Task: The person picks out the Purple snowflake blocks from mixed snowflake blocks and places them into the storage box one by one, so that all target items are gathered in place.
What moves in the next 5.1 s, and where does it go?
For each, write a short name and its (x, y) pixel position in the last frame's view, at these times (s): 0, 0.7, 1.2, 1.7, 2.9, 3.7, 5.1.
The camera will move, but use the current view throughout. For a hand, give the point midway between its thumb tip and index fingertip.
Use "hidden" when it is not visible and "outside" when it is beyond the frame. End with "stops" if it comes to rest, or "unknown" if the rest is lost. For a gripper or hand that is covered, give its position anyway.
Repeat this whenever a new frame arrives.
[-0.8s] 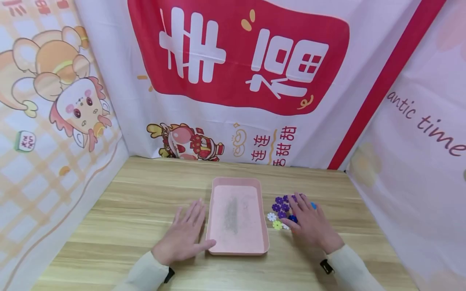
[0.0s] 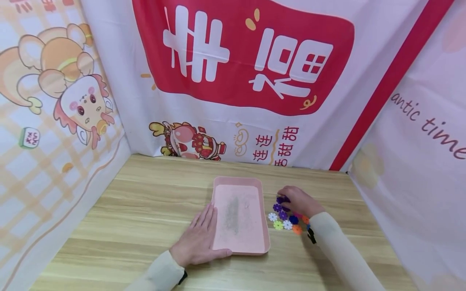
purple snowflake block: (280, 200) (281, 199) (281, 199) (281, 199) (231, 216) (225, 225) (224, 225)
right hand: (276, 200) (274, 199) (276, 199) (277, 198) (228, 212) (221, 220) (273, 204)

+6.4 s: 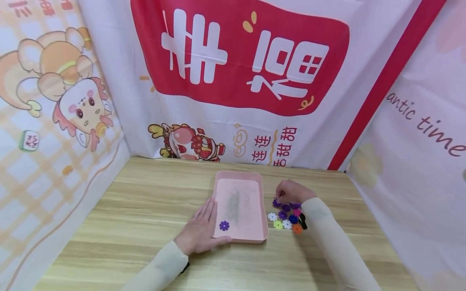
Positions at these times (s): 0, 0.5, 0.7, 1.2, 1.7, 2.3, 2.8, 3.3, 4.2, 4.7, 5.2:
purple snowflake block: (277, 203) (268, 193) (260, 193) (238, 199) (228, 208) (225, 213) stops
right hand: (275, 201) (267, 191) (259, 191) (237, 196) (226, 204) (222, 208) (227, 203) (257, 195) (275, 216) (275, 214) (277, 211)

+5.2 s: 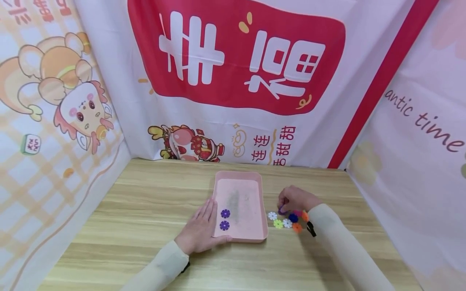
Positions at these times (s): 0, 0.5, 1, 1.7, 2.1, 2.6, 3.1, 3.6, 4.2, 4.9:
purple snowflake block: (282, 209) (271, 195) (247, 192) (226, 199) (227, 202) stops
right hand: (277, 210) (269, 195) (246, 192) (225, 198) (225, 200) (226, 199) (242, 195) (269, 193) (281, 206) (281, 206)

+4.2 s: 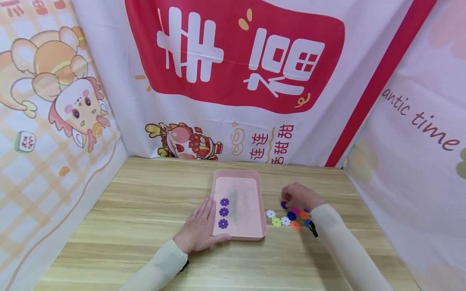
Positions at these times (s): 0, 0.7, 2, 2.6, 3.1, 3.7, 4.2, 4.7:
purple snowflake block: (284, 205) (284, 204) (267, 185) (236, 186) (226, 191) stops
right hand: (280, 204) (279, 204) (266, 183) (235, 184) (227, 188) (223, 190) (226, 187) (252, 181)

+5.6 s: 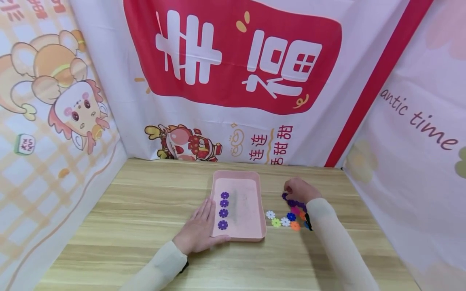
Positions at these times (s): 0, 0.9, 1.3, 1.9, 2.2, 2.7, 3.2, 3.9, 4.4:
purple snowflake block: (285, 196) (284, 197) (281, 192) (266, 180) (253, 178) (230, 180) (226, 185) stops
right hand: (281, 195) (280, 196) (278, 191) (264, 179) (250, 177) (228, 179) (226, 184) (227, 182) (248, 173)

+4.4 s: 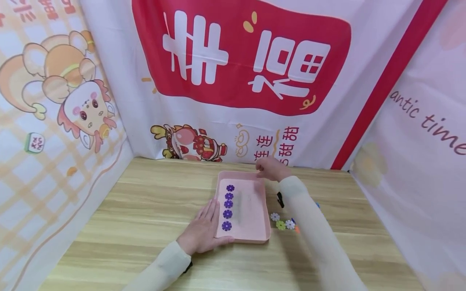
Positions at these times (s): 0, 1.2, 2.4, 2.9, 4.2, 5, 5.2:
purple snowflake block: hidden (296, 205) (295, 203) (295, 203) (279, 193) (253, 213) (254, 218)
right hand: (253, 174) (293, 207) (290, 205) (291, 205) (277, 191) (252, 208) (252, 211)

